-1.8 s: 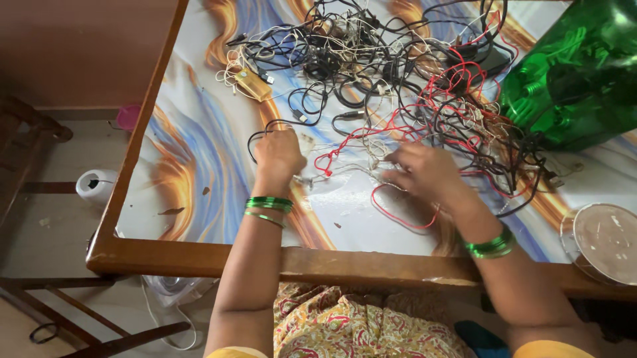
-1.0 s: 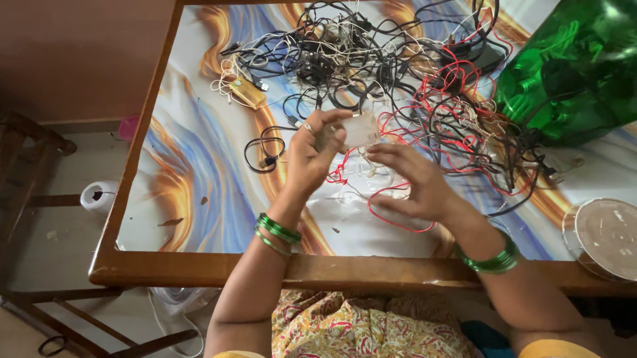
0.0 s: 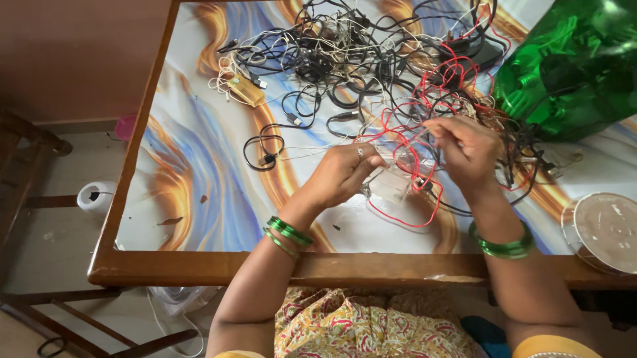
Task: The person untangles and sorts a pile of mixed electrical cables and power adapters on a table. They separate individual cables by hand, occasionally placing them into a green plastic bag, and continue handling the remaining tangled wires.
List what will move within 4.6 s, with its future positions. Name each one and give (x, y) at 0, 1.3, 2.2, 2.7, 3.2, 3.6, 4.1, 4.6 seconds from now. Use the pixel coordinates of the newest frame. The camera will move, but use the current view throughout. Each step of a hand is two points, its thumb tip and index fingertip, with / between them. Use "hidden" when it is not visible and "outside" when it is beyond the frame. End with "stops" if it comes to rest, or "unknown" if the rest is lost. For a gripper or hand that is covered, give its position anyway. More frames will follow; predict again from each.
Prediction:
clear battery box with string-light wire: (386, 181) (366, 150) (366, 157) (363, 154) (336, 126) (361, 161) (359, 154) (377, 194)
left hand: (374, 157)/(375, 161) (353, 133)/(347, 137) (362, 139)/(350, 141) (341, 130)/(344, 137) (322, 112)/(315, 116) (360, 143)/(344, 147) (346, 131)/(343, 138) (382, 178)/(370, 173)
right hand: (434, 131)/(425, 126) (358, 206)/(356, 198) (376, 189)/(379, 183) (367, 186)/(364, 174) (372, 187)/(374, 185) (397, 175)/(390, 172) (363, 203)/(358, 193) (384, 177)/(388, 170)

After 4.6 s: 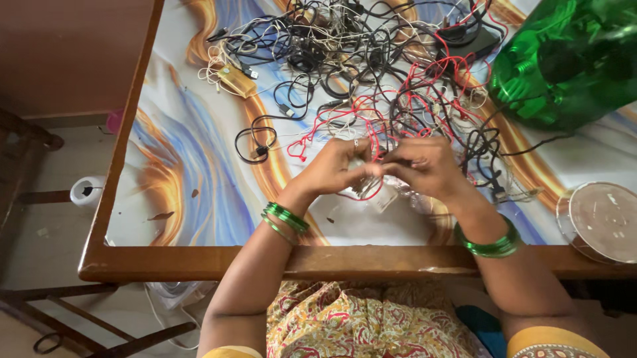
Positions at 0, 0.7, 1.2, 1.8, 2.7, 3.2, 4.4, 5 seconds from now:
clear battery box with string-light wire: (374, 189) (352, 162) (275, 119) (179, 113) (338, 147) (373, 180) (359, 147) (372, 193)
red earphone cable: (403, 119) (395, 121) (387, 121) (419, 115) stops
thick black power cord: (481, 154) (481, 154) (481, 154) (481, 138) (439, 156) stops
left hand: (379, 173)/(367, 168) (362, 170)/(357, 151) (281, 109)/(274, 107) (175, 106)/(166, 108) (346, 137)/(339, 132) (370, 161)/(371, 153) (346, 122)/(341, 135) (373, 161)/(359, 167)
right hand: (381, 172)/(385, 164) (371, 170)/(374, 154) (397, 174)/(386, 129) (464, 161)/(456, 111) (372, 173)/(368, 154) (438, 116)/(438, 119) (358, 186)/(353, 179) (383, 161)/(386, 158)

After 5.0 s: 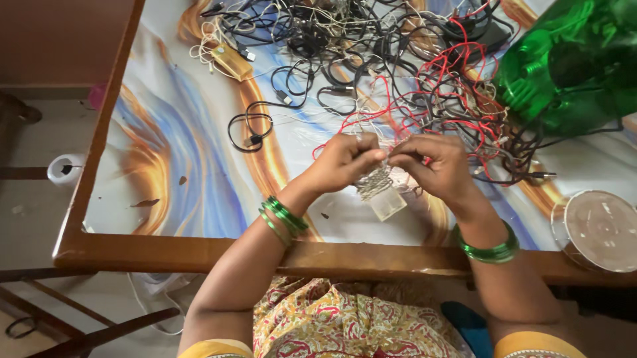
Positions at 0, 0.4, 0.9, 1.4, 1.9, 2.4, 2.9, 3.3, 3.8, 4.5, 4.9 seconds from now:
clear battery box with string-light wire: (378, 191) (357, 138) (282, 102) (333, 117) (374, 198) (372, 154) (378, 178) (347, 143) (275, 105) (124, 104) (190, 97)
red earphone cable: (438, 107) (438, 107) (438, 107) (438, 107) (438, 107) (438, 107) (417, 123) (410, 128) (376, 129) (446, 95) (438, 101)
thick black power cord: (510, 154) (510, 154) (510, 154) (510, 154) (510, 154) (510, 154) (510, 154) (510, 154) (510, 154) (528, 139) (505, 138)
left hand: (383, 158)/(366, 163) (345, 118)/(333, 122) (282, 80)/(268, 93) (343, 109)/(325, 118) (390, 183)/(377, 176) (375, 143)/(352, 136) (390, 167)/(384, 159) (358, 134)/(348, 130) (257, 86)/(254, 92) (93, 101)/(103, 106) (172, 81)/(170, 83)
right hand: (393, 158)/(397, 156) (362, 181)/(357, 179) (375, 192)/(370, 190) (390, 207)/(389, 210) (422, 135)/(413, 146) (365, 190)/(362, 175) (365, 211)/(373, 183) (367, 207)/(366, 151) (370, 210)/(366, 135) (542, 128)/(553, 111) (480, 154)/(496, 99)

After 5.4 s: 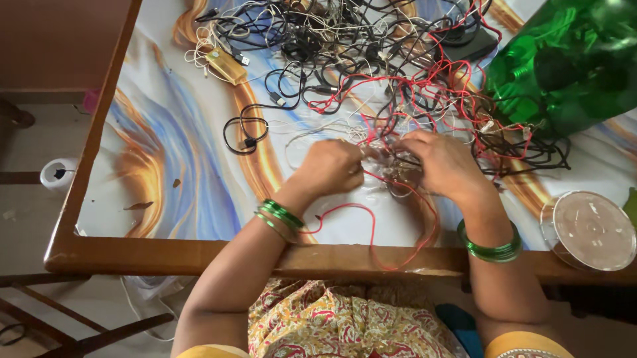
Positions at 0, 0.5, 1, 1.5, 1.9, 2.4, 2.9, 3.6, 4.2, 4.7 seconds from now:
clear battery box with string-light wire: (366, 155) (383, 161) (390, 161) (397, 159) (391, 166) (382, 163) (372, 162) (247, 105) (251, 114) (259, 117)
thick black power cord: (527, 151) (527, 151) (527, 151) (527, 151) (527, 151) (514, 157) (503, 159) (448, 142) (454, 147) (461, 158)
left hand: (358, 166)/(375, 154) (367, 174)/(391, 164) (363, 173)/(370, 169) (376, 173)/(400, 149) (379, 178)/(401, 162) (369, 172)/(375, 166) (355, 173)/(371, 165) (233, 75)/(229, 71) (247, 82)/(242, 78) (256, 85)/(250, 79)
right hand: (408, 167)/(401, 147) (406, 155)/(406, 137) (437, 163)/(424, 142) (413, 153)/(403, 117) (404, 149)/(406, 122) (397, 165)/(396, 151) (417, 175)/(401, 166) (441, 179)/(434, 174) (573, 105)/(602, 84) (362, 194)/(363, 169)

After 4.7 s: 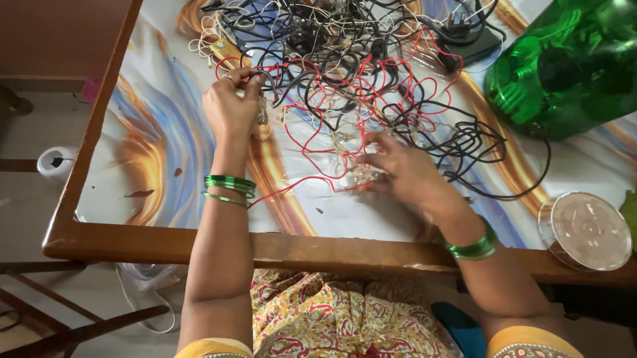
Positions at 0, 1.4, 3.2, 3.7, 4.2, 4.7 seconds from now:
clear battery box with string-light wire: (261, 109) (276, 118) (254, 115) (264, 120) (276, 122) (342, 141)
red earphone cable: (348, 109) (393, 102) (432, 105) stops
left hand: (258, 76)/(252, 71) (279, 87)/(276, 79) (250, 79)/(245, 73) (258, 83)/(252, 76) (285, 92)/(280, 86) (336, 107)/(336, 109)
right hand: (364, 189)/(366, 165) (492, 93)/(489, 101) (396, 176)/(388, 168) unknown

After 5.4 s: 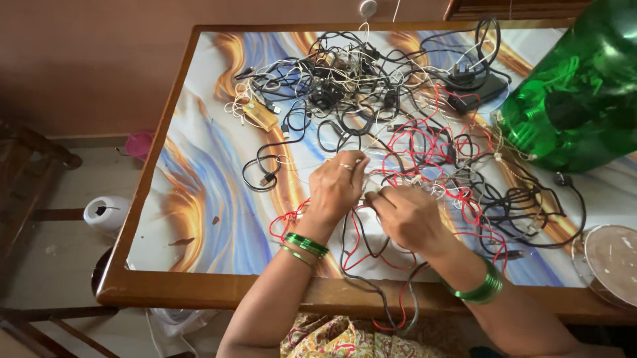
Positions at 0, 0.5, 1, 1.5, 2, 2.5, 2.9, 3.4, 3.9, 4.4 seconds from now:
clear battery box with string-light wire: (366, 187) (381, 203) (399, 180) (357, 146) (391, 200) (351, 143) (390, 202) (336, 128) (394, 206) (344, 164)
left hand: (367, 159)/(360, 159) (375, 169)/(383, 173) (403, 204)/(392, 173) (347, 169)/(348, 141) (370, 207)/(388, 186) (347, 157)/(341, 140) (373, 206)/(379, 186) (331, 142)/(325, 126) (372, 208)/(382, 189) (326, 152)/(351, 148)
right hand: (372, 201)/(372, 200) (387, 189)/(390, 183) (404, 175)/(398, 173) (378, 204)/(371, 202) (417, 170)/(422, 165) (383, 195)/(381, 185) (407, 183)/(403, 170) (381, 194)/(380, 187) (412, 170)/(411, 167) (360, 205)/(365, 192)

